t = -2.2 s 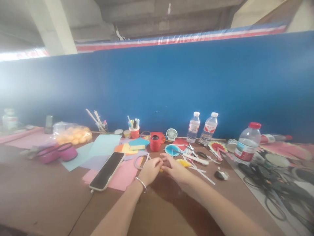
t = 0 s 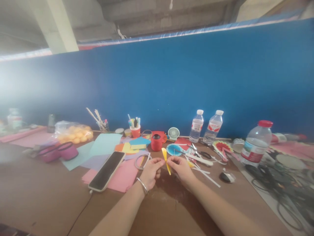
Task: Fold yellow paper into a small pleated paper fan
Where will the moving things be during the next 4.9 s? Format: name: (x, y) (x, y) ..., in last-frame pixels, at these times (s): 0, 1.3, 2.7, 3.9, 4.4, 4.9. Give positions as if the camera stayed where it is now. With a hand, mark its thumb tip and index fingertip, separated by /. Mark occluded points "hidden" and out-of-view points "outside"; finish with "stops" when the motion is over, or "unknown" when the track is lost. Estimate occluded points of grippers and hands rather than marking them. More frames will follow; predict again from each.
yellow pleated paper fan: (166, 162) (165, 162) (160, 158) (169, 192) (162, 164) (156, 155)
left hand: (165, 161)/(163, 163) (163, 160)/(162, 164) (158, 157)/(158, 162) (165, 187)/(163, 188) (161, 164)/(160, 169) (156, 155)/(158, 159)
right hand: (168, 161)/(168, 164) (169, 162)/(167, 164) (166, 164)/(168, 169) (169, 170)/(171, 174) (168, 166)/(170, 171) (166, 165)/(167, 170)

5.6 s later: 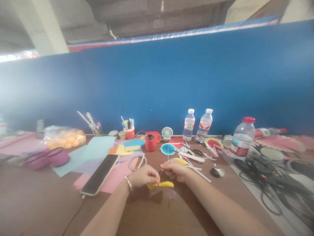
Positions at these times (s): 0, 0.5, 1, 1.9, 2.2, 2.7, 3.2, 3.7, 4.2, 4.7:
yellow pleated paper fan: (160, 185) (160, 179) (160, 181) (153, 160) (154, 161) (158, 162) (163, 162) (160, 164) (164, 160) (162, 163)
left hand: (158, 180)/(154, 180) (158, 175)/(155, 176) (158, 176)/(156, 177) (153, 158)/(154, 162) (154, 159)/(154, 163) (157, 161)/(156, 167) (157, 162)/(157, 170) (157, 161)/(157, 163) (154, 162)/(155, 158) (158, 162)/(161, 164)
right hand: (161, 166)/(163, 171) (160, 163)/(162, 170) (161, 164)/(163, 169) (161, 162)/(162, 163) (163, 162)/(162, 163) (159, 161)/(159, 164) (166, 165)/(162, 164) (164, 167)/(160, 165) (168, 162)/(164, 161) (165, 164)/(162, 164)

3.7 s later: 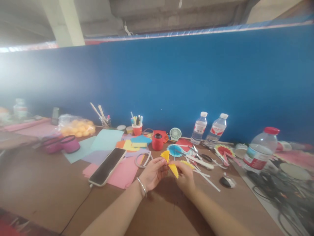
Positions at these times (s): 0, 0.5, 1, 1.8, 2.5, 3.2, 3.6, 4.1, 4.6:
right hand: (172, 167)/(168, 165) (177, 163)/(172, 162) (173, 165)/(170, 164) (169, 164)/(169, 161) (170, 163)/(169, 162) (169, 164)/(169, 162) (170, 164)/(171, 164) (170, 164)/(171, 164) (171, 161)/(171, 159)

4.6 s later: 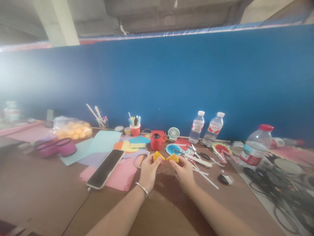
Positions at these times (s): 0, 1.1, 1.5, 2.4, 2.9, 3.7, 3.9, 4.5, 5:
yellow pleated paper fan: (165, 158) (167, 159) (167, 159) (159, 155) (159, 155) (155, 154) (153, 153) (160, 158) (160, 158)
left hand: (161, 158)/(161, 157) (166, 163)/(166, 158) (167, 165)/(167, 159) (163, 160)/(161, 157) (163, 160)/(162, 156) (159, 158)/(158, 156) (157, 157)/(156, 155) (165, 163)/(163, 160) (165, 163)/(162, 161)
right hand: (170, 161)/(170, 159) (169, 161)/(168, 160) (168, 162)/(168, 162) (170, 160)/(169, 158) (162, 167)/(162, 163) (170, 163)/(168, 167) (172, 162)/(170, 166) (166, 167)/(165, 166) (168, 166)/(166, 167)

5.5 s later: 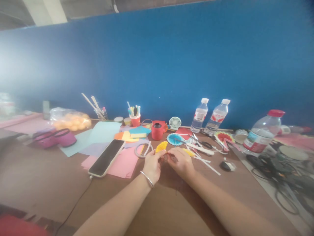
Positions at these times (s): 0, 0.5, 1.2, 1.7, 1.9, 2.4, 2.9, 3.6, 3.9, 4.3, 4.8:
yellow pleated paper fan: (161, 147) (163, 149) (162, 148) (164, 148) (166, 146) (166, 148) (166, 150) (165, 151) (167, 147) stops
left hand: (166, 151)/(163, 149) (168, 153)/(165, 151) (167, 151)/(165, 150) (169, 153)/(167, 150) (167, 149)/(168, 153) (121, 151)/(109, 138) (111, 160)/(107, 144) (112, 163)/(109, 151) (167, 162)/(167, 162) (171, 147)/(170, 148) (171, 148)/(171, 146)
right hand: (170, 155)/(167, 155) (170, 155)/(167, 157) (171, 156)/(168, 156) (172, 155)/(169, 158) (174, 152)/(173, 153) (175, 151)/(173, 151) (175, 152)/(172, 153) (174, 153)/(172, 153) (176, 151)/(174, 150) stops

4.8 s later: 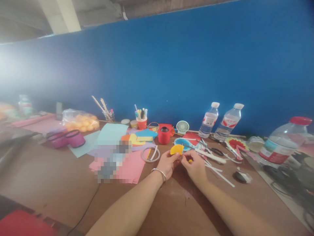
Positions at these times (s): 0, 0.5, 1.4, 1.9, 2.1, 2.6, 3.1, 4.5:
left hand: (180, 154)/(180, 151) (179, 153)/(179, 150) (178, 153)/(176, 151) (178, 153)/(176, 150) (178, 153)/(176, 151) (179, 154)/(178, 152) (176, 151)/(174, 149) (176, 153)/(173, 145)
right hand: (184, 157)/(184, 158) (183, 159)/(182, 161) (182, 158)/(179, 159) (182, 158)/(179, 158) (182, 158)/(178, 158) (183, 159)/(180, 161) (183, 153)/(180, 153) (181, 157)/(183, 163)

